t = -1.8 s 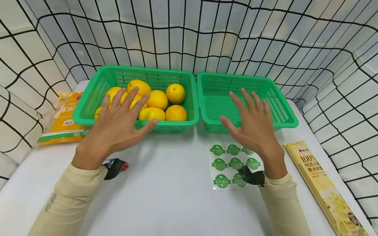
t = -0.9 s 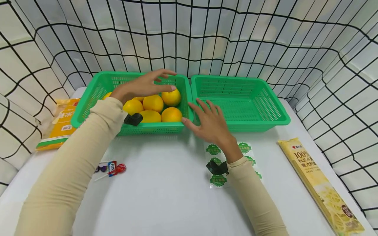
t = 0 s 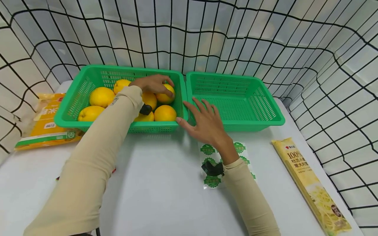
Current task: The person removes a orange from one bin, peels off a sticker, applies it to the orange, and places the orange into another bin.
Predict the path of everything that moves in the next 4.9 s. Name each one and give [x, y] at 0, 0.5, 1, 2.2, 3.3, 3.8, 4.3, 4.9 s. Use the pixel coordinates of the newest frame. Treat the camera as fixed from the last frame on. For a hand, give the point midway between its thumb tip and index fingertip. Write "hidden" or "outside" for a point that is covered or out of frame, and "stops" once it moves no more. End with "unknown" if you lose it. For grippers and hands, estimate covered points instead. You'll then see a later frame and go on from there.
yellow oval citrus fruit: [165, 94] [165, 86] [152, 100] [169, 161] [167, 154] stops
round green and white sticker: [207, 149] [207, 149] [207, 149] [207, 149] [207, 149] [209, 146] [197, 146] [172, 154]
left hand: [166, 91] [164, 81] [146, 93] [162, 159] [160, 152] [160, 151] [159, 150] [154, 146]

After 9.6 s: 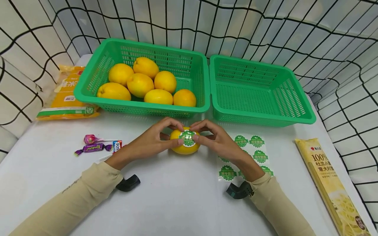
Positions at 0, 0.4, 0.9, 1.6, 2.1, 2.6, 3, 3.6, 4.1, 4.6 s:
right hand: [187, 135] [185, 134] [185, 131] [184, 127] [184, 129] [181, 133] [180, 137] [182, 136] [184, 133] [176, 142]

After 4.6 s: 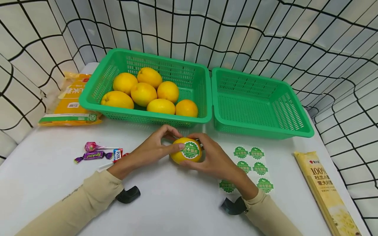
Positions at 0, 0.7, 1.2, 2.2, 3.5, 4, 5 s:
yellow oval citrus fruit: [186, 151] [195, 160] [203, 163] [232, 147] [227, 95] stops
round green and white sticker: [191, 150] [202, 156] [209, 158] [242, 142] [229, 90] [228, 88] [228, 92]
left hand: [175, 140] [186, 144] [227, 77] [213, 89] stops
right hand: [178, 150] [186, 160] [195, 163] [222, 144] [216, 93] stops

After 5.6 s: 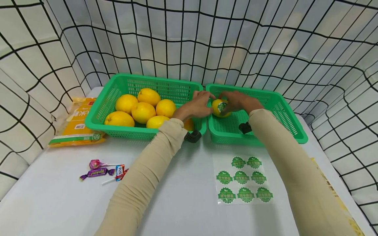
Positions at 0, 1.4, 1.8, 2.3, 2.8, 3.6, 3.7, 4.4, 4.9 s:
round green and white sticker: [223, 108] [222, 111] [222, 109] [220, 114] [218, 119] stops
left hand: [207, 103] [207, 104] [207, 104] [205, 104] [175, 104] [158, 96] [158, 94] [154, 81] [152, 92]
right hand: [212, 106] [212, 105] [213, 105] [214, 106] [214, 109] [205, 118] [201, 122] [198, 125] [198, 125]

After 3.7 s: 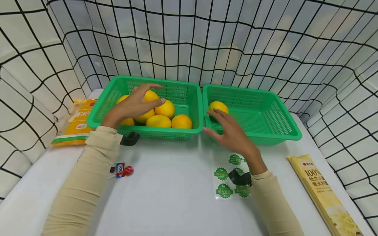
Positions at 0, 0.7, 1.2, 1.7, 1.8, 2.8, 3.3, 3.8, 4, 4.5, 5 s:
yellow oval citrus fruit: [148, 98] [148, 98] [150, 98] [155, 99] [155, 98] [182, 160] [186, 160] [185, 158] [186, 157] [185, 157] [186, 163]
left hand: [156, 94] [153, 82] [151, 93] [156, 94] [156, 92] [179, 155] [182, 159] [178, 155] [179, 155] [177, 155] [179, 158]
right hand: [198, 120] [195, 123] [195, 123] [195, 124] [195, 124] [198, 124] [199, 124] [212, 131] [213, 158] [215, 173] [214, 166]

